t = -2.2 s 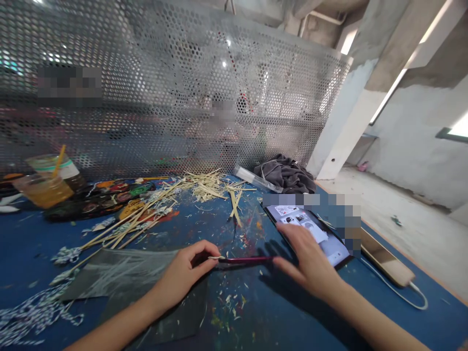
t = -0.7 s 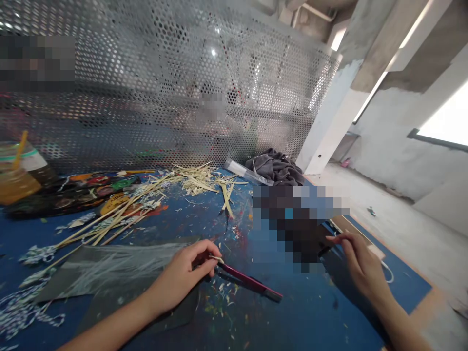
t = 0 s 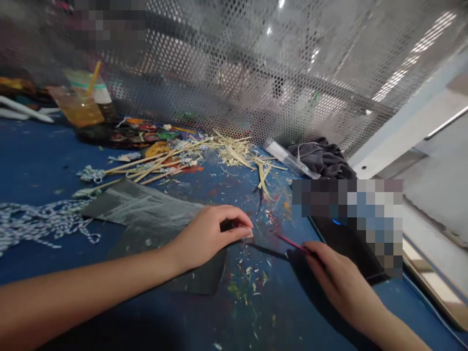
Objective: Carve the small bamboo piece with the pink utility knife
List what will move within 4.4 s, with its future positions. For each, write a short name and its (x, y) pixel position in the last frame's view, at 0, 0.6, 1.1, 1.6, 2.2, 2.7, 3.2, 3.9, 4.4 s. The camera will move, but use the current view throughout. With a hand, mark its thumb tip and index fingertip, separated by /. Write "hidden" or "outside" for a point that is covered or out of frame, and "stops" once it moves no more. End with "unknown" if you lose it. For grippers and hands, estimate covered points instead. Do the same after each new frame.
pink utility knife: (298, 247) (295, 266) (282, 275) (281, 276) (283, 274) (281, 274) (280, 287) (278, 275) (281, 272)
small bamboo piece: (248, 235) (251, 263) (251, 272) stops
left hand: (252, 230)/(250, 235) (257, 257)/(259, 264) (257, 263)/(258, 272) (255, 263)/(250, 270) (256, 263)/(251, 269) (256, 262)/(251, 270) (257, 263)/(251, 270) (253, 260)/(248, 267) (255, 260)/(247, 267)
right hand: (303, 257)/(294, 255) (309, 279)/(290, 265) (303, 279)/(287, 277) (303, 287)/(284, 279) (306, 275)/(287, 274) (303, 284)/(283, 277) (304, 297)/(279, 283) (303, 287)/(280, 276) (308, 283)/(283, 276)

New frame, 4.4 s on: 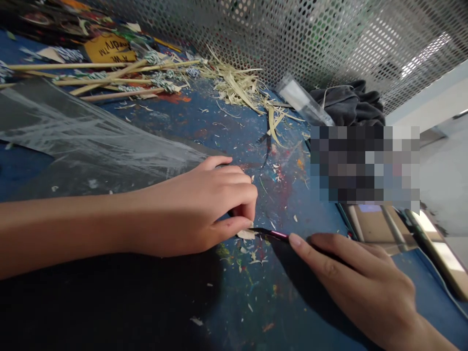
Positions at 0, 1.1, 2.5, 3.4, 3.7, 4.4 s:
pink utility knife: (283, 237) (345, 198) (278, 231) (294, 238) (270, 233) (296, 239)
small bamboo piece: (246, 234) (251, 216) (249, 226) (253, 233) stops
left hand: (251, 222)/(240, 228) (253, 204)/(268, 214) (249, 217)/(239, 221) (255, 227)/(247, 228) stops
right hand: (319, 253)/(285, 242) (343, 221)/(337, 190) (318, 251)/(289, 227) (309, 266)/(276, 235) (317, 258)/(271, 232) (312, 257)/(279, 233)

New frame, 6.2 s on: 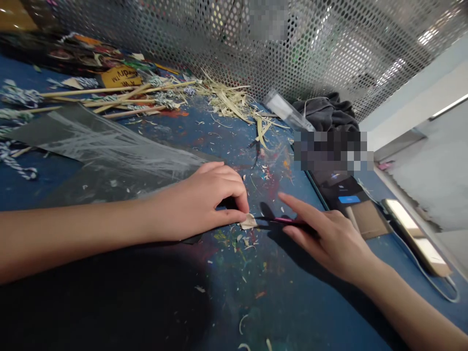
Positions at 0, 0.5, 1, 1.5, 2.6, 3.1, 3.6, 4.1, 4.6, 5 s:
pink utility knife: (284, 220) (274, 221) (274, 224) (273, 227) (278, 232) (276, 229) (274, 232) (279, 230) (280, 227) (275, 228)
small bamboo piece: (248, 221) (249, 222) (247, 219) (247, 221) (248, 224) (251, 229) stops
left hand: (249, 218)/(241, 220) (249, 217)/(242, 217) (255, 231)/(251, 211) (253, 232)/(245, 217) (254, 237)/(246, 221) (250, 228)/(245, 224) (250, 232)/(242, 228) (251, 229)/(242, 228) stops
right hand: (290, 225)/(278, 207) (278, 228)/(291, 236) (278, 232)/(290, 239) (278, 235)/(292, 242) (283, 239)/(293, 249) (280, 233)/(294, 245) (279, 239)/(290, 245) (281, 236)/(296, 243) (286, 235)/(300, 242) (279, 235)/(292, 240)

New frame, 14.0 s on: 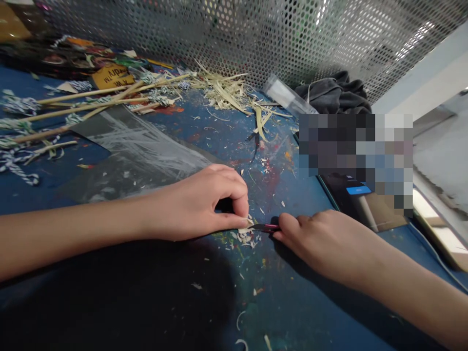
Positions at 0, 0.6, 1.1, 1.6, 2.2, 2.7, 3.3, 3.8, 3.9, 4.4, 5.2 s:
pink utility knife: (271, 227) (271, 223) (278, 220) (278, 219) (279, 231) (282, 235) (282, 224) (284, 220) (281, 221) (276, 221) (270, 225)
small bamboo piece: (246, 225) (247, 221) (254, 210) (256, 212) (259, 232) (260, 239) (262, 233) (262, 216) (260, 220) (257, 224) (255, 227)
left hand: (249, 223)/(238, 223) (253, 217)/(237, 218) (257, 205)/(240, 211) (259, 207)/(242, 213) (263, 229)/(247, 235) (258, 232)/(247, 245) (267, 226)/(253, 230) (266, 212)/(276, 212) (264, 211)/(275, 219) (250, 224)/(262, 220) (247, 219)/(237, 212)
right hand: (276, 234)/(292, 238) (277, 229)/(293, 233) (278, 227)/(293, 253) (282, 227)/(291, 236) (283, 237)/(295, 241) (289, 241)/(304, 246) (279, 231)/(296, 231) (282, 228)/(294, 234) (284, 230)/(286, 230) (292, 236)/(277, 225) (289, 240)/(276, 231)

